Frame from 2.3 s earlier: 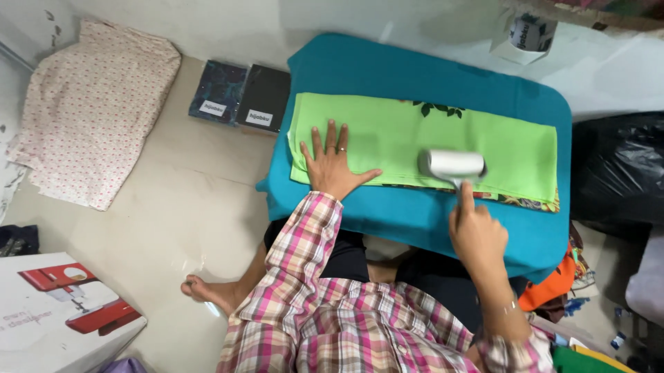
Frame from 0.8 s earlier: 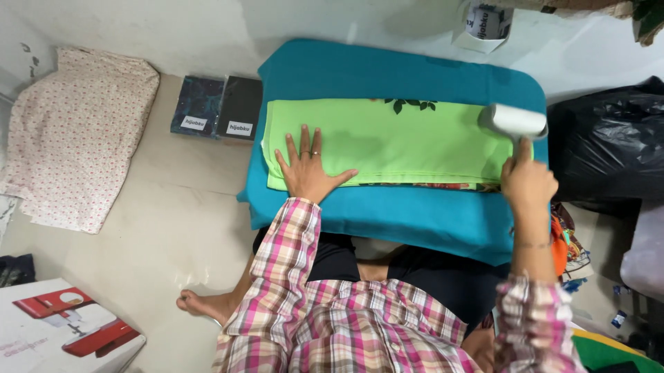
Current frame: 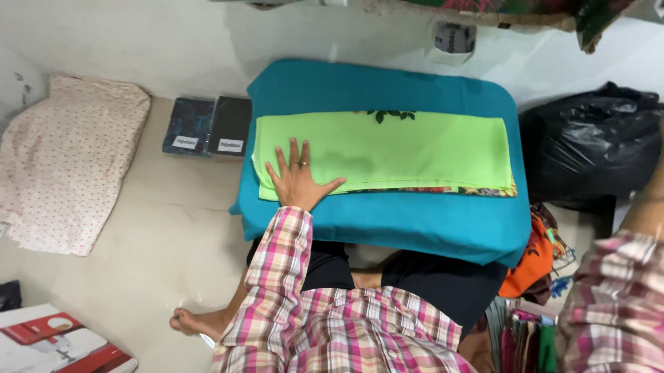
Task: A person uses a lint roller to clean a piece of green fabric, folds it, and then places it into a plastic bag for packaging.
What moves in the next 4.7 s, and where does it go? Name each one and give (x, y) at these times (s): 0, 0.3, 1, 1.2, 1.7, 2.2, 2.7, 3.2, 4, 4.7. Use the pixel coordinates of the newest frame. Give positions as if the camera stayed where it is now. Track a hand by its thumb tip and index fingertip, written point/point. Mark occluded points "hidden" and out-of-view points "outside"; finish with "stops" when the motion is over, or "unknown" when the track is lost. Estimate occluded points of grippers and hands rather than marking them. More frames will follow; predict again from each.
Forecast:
green floral fabric: (384, 152) (384, 152) (380, 156) (382, 156) (327, 168) (332, 162) (320, 161) (317, 160) (333, 157) (372, 174)
left hand: (344, 180)/(307, 143) (341, 185)/(300, 141) (396, 186)/(388, 156) (402, 202)/(394, 167) (280, 158)/(290, 158) (284, 163)/(275, 146) (263, 159)/(258, 144) (269, 169)/(243, 150) (300, 173)/(300, 153) (335, 207)/(344, 211)
right hand: (661, 132)/(660, 125) (628, 107)/(644, 76) (493, 185)/(504, 184) (494, 163)/(498, 157) (331, 201)/(322, 165) (387, 199)/(388, 177) (348, 154)/(350, 132) (294, 140)/(292, 114) (371, 132)/(356, 118) (437, 205)/(427, 197)

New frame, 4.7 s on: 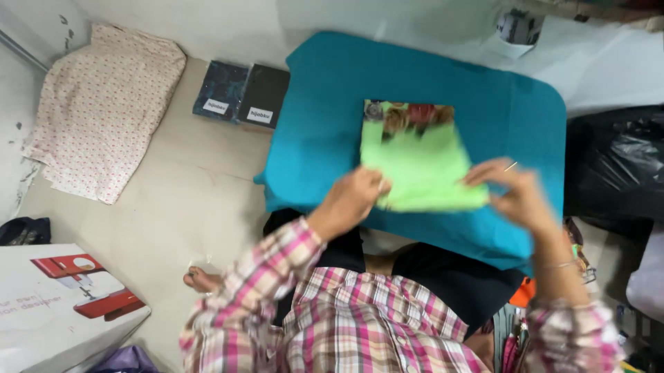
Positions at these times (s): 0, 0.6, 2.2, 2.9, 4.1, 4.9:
white lint roller with gray handle: hidden hidden (553, 105) (404, 132) (388, 163) (438, 125)
green floral fabric: (415, 155) (414, 171) stops
left hand: (373, 183)/(381, 188) (374, 219)/(374, 222) (394, 181)/(378, 149) (398, 186)/(371, 148) (367, 220)/(356, 208) (403, 161)/(394, 134)
right hand: (479, 197)/(471, 187) (461, 148)/(469, 134) (589, 178)/(574, 156) (413, 172)/(416, 147) (425, 200)/(413, 181) (443, 167)/(447, 144)

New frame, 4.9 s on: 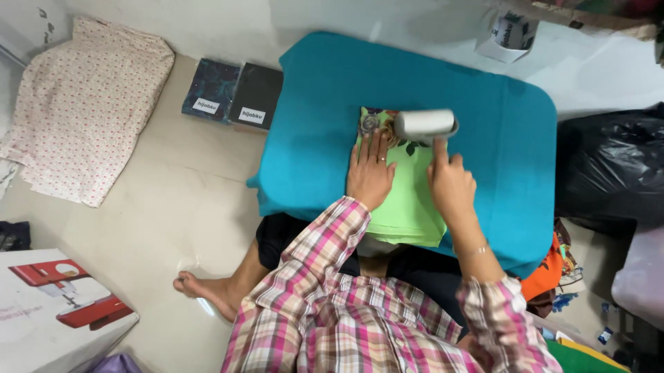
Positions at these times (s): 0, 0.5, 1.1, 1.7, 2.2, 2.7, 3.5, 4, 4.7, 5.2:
white lint roller with gray handle: (427, 125) (508, 172) (409, 160) (416, 154) (444, 168) (380, 177) (416, 209) (410, 142) (447, 136) hidden
left hand: (393, 163)/(383, 135) (389, 161)/(377, 131) (384, 220)/(391, 200) (375, 243)/(390, 200) (359, 218)/(350, 216) (354, 216)/(350, 217) (351, 223)/(344, 223) (393, 180)/(376, 151) (398, 183)/(377, 149) (373, 213)/(392, 202)
right hand: (433, 168)/(436, 144) (537, 226)/(539, 199) (469, 191)/(445, 169) (440, 189)/(435, 166) (478, 201)/(468, 172) (428, 205)/(409, 188) (468, 232)/(444, 212) (435, 182)/(425, 157) (462, 177)/(460, 153) unknown

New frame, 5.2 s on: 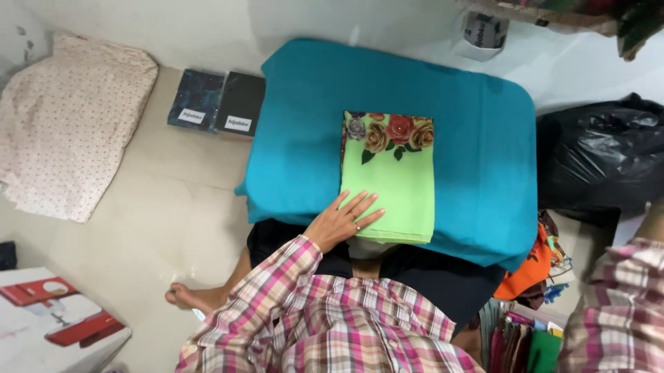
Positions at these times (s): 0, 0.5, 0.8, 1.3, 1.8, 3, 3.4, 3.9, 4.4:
green floral fabric: (389, 176) (389, 176) (393, 177) (393, 171) (397, 151) (397, 147) (397, 149) (395, 153) (413, 166)
left hand: (365, 220)/(383, 209) (358, 224)/(373, 220) (358, 237)/(371, 215) (354, 242)/(371, 201) (366, 180)/(366, 172) (369, 117)/(360, 109) (364, 116)/(356, 111) (383, 130)/(375, 114) (394, 154)/(390, 134)

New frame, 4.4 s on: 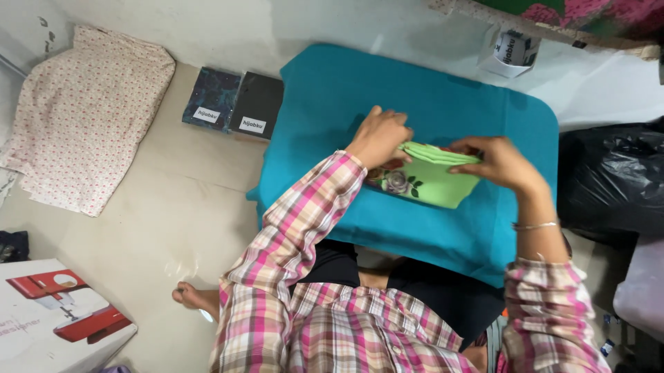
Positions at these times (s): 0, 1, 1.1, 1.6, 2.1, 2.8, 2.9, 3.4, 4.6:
green floral fabric: (426, 174) (451, 168) (451, 168) (457, 164) stops
left hand: (407, 161)/(405, 141) (425, 188)/(411, 193) (426, 183)/(406, 187) unknown
right hand: (457, 173)/(456, 154) (423, 156)/(433, 133) (421, 158)/(432, 132) (425, 156)/(438, 131) (425, 158)/(437, 134) (425, 154)/(436, 131) (425, 155)/(435, 132) (424, 157)/(436, 133) (414, 160)/(412, 154)

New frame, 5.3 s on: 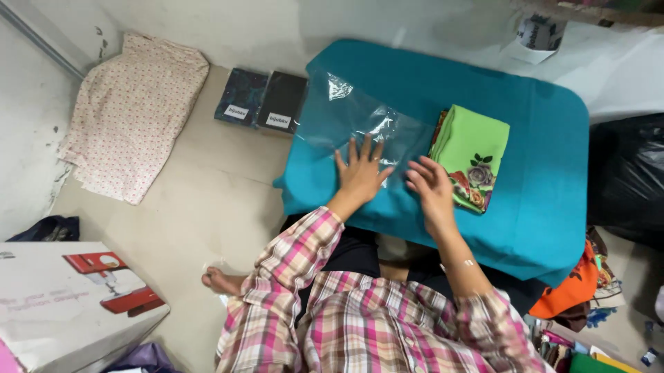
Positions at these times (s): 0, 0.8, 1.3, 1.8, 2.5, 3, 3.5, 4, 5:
green floral fabric: (468, 159) (464, 161) (465, 165) (488, 189) (459, 199) (454, 199) (452, 203) (454, 201) (445, 205)
left hand: (392, 171)/(384, 144) (434, 184)/(424, 178) (433, 184)/(427, 178) (439, 163)/(448, 155) (432, 164)/(437, 155) (441, 173)/(441, 153) (418, 191)/(432, 173) (422, 189)/(434, 174) (397, 173)/(404, 163)
right hand: (417, 173)/(424, 158) (467, 153)/(468, 141) (453, 130)/(460, 121) (537, 179)/(544, 168) (495, 188)/(498, 172) (464, 187)/(461, 176) (495, 205)/(491, 189) (498, 209)/(501, 185) (454, 218)/(456, 211)

